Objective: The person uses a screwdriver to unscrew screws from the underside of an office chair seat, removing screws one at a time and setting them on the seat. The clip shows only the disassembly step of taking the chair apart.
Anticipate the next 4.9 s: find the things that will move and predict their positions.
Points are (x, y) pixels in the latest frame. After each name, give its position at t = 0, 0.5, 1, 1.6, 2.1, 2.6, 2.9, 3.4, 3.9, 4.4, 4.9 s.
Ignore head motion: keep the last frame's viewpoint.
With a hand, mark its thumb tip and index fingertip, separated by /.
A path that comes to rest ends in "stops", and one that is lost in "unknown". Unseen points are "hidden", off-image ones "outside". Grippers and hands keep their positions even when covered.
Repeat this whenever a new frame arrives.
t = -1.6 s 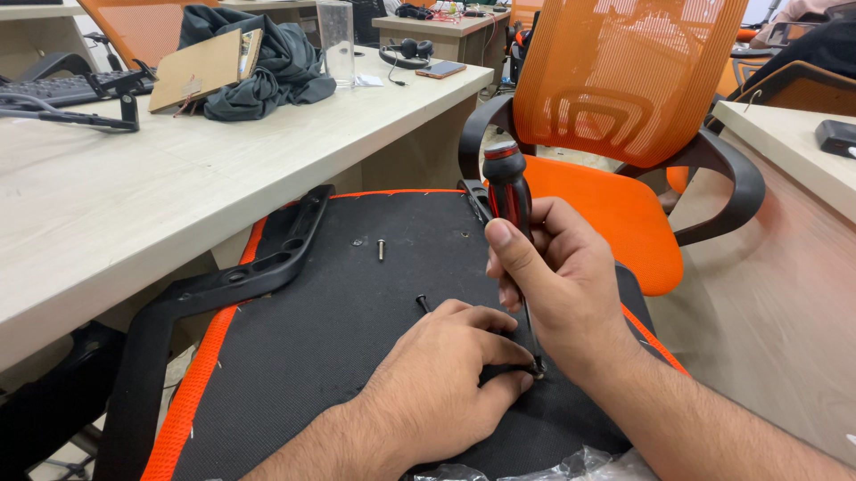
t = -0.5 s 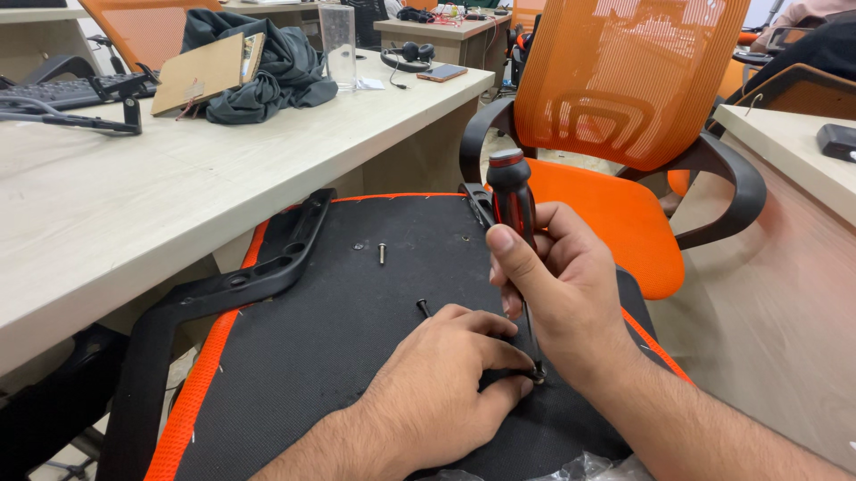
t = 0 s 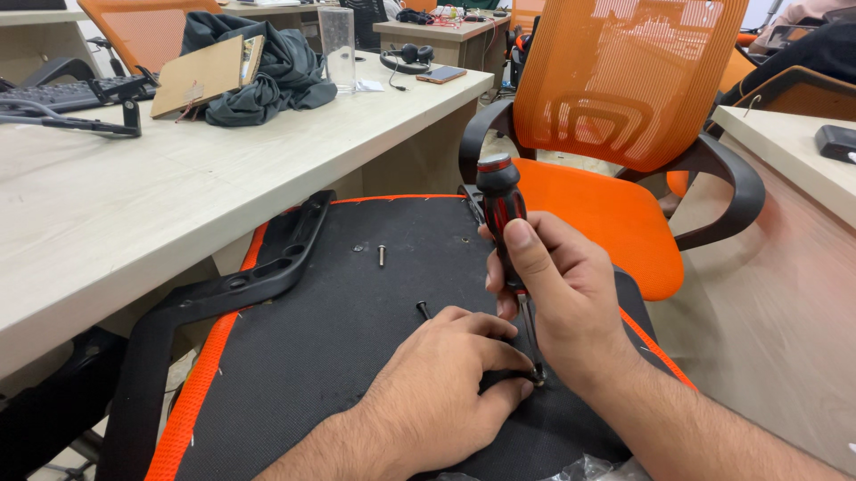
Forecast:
right hand: (516, 228)/(490, 241) (493, 245)/(497, 246) (508, 231)/(494, 243) (501, 238)/(510, 233) (536, 220)/(505, 233) (512, 231)/(506, 236) (507, 232)/(503, 239) (512, 226)/(500, 240) (517, 226)/(495, 248) (498, 238)/(500, 245) (519, 228)/(492, 244)

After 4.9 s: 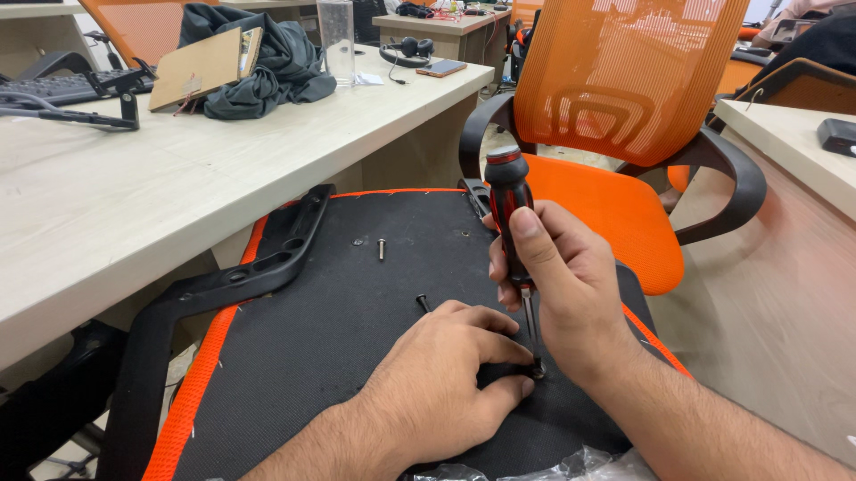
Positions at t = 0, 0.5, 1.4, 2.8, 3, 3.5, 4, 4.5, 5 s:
right hand: (524, 218)/(496, 235) (505, 226)/(503, 238) (518, 220)/(496, 234) (501, 226)/(499, 240) (536, 211)/(494, 230) (534, 211)/(495, 234) (511, 222)/(509, 233) (545, 206)/(501, 229) (571, 202)/(492, 223)

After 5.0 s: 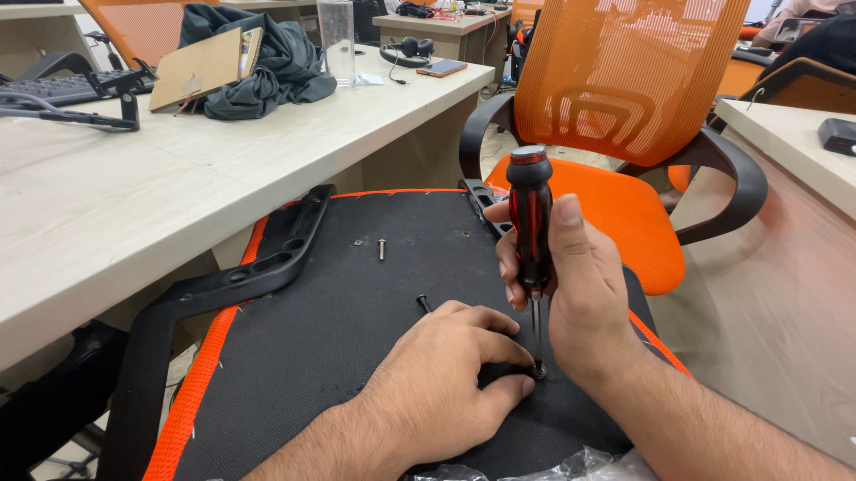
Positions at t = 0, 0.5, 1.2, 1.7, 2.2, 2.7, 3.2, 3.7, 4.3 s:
left hand: (521, 390)/(523, 377) (521, 389)/(521, 375) (523, 391)/(525, 373) (523, 391)/(524, 378) (430, 315)/(409, 273) (437, 331)/(439, 301) stops
right hand: (574, 203)/(495, 223) (544, 211)/(495, 239) (499, 243)/(499, 254) (526, 303)/(509, 297) (524, 307)/(515, 320) (525, 318)/(521, 320) (523, 313)/(517, 319) (524, 311)/(521, 324) (512, 312)/(524, 326)

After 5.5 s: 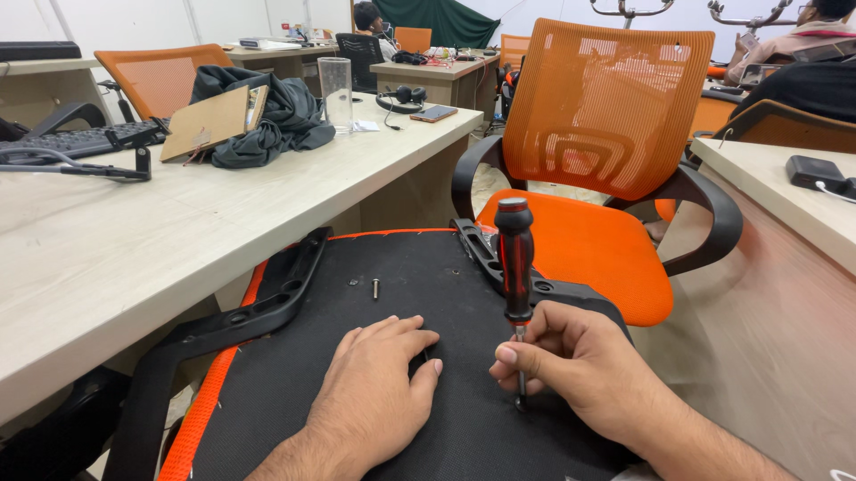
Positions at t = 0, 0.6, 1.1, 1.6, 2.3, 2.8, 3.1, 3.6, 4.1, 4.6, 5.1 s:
red and black screwdriver: (516, 289) (522, 287) (526, 287) (525, 287) (530, 285) (533, 285) (523, 286) (532, 282) stops
right hand: (508, 345)/(514, 357) (508, 347)/(511, 359) (511, 341)/(509, 353) (506, 346)/(508, 358) (542, 308)/(507, 309) (539, 308)/(510, 310) (528, 317)/(509, 320) (533, 309)/(508, 308) (534, 306)/(502, 306) (524, 312)/(505, 313) (535, 308)/(501, 308)

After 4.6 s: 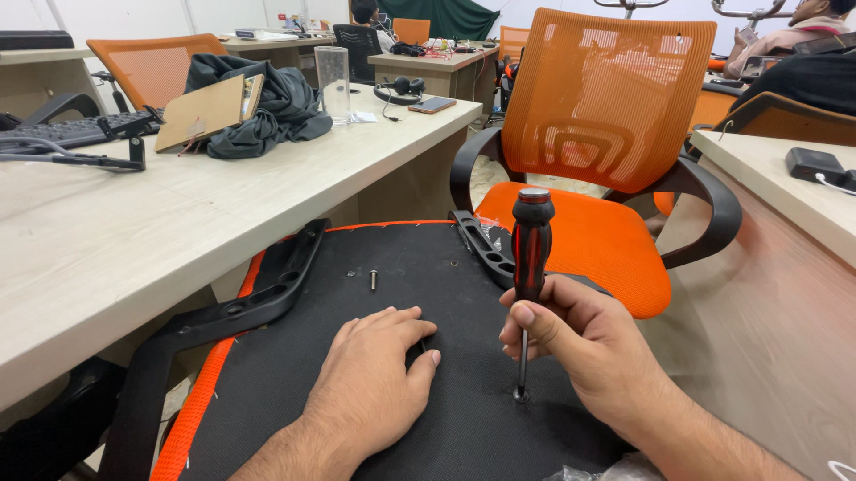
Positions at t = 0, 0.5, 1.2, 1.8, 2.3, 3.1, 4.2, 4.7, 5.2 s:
right hand: (524, 306)/(505, 307) (535, 301)/(501, 301) (536, 301)/(516, 295) (527, 308)/(508, 306) (522, 312)/(506, 308) (550, 214)/(519, 234) (558, 153)/(533, 211) (515, 164)/(509, 206) (509, 171)/(516, 207)

